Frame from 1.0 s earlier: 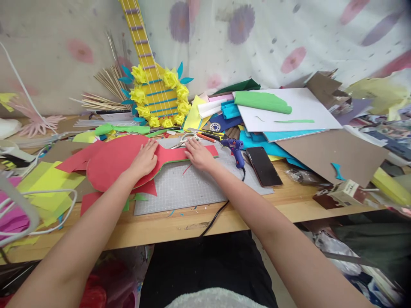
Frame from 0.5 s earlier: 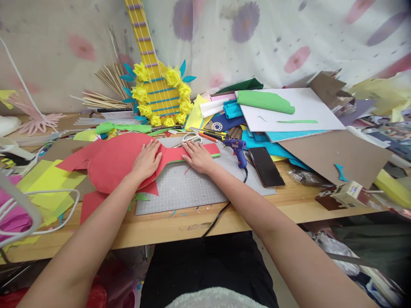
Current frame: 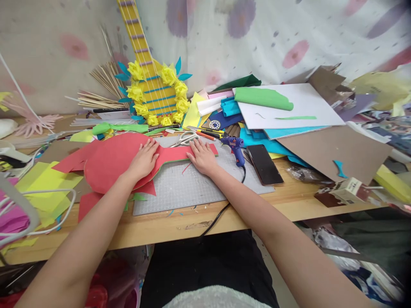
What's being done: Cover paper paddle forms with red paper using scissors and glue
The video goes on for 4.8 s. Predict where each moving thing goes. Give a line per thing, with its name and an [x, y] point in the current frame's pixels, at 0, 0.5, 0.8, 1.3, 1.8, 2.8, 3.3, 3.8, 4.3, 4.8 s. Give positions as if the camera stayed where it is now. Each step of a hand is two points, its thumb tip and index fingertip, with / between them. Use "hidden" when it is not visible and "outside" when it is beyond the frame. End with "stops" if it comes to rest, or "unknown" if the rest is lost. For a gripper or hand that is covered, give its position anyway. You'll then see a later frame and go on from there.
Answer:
left hand: [157, 154]/[159, 144] [158, 154]/[158, 142] [158, 154]/[158, 141] [158, 154]/[158, 141] [169, 151]/[172, 140] [180, 150]/[174, 139] [170, 150]/[160, 140] [165, 152]/[160, 140] [165, 148]/[158, 139] [167, 150]/[159, 136]
right hand: [186, 154]/[190, 142] [193, 151]/[196, 140] [195, 150]/[200, 140] [197, 150]/[200, 141] [197, 149]/[200, 141] [186, 156]/[184, 146] [186, 156]/[184, 146] unknown

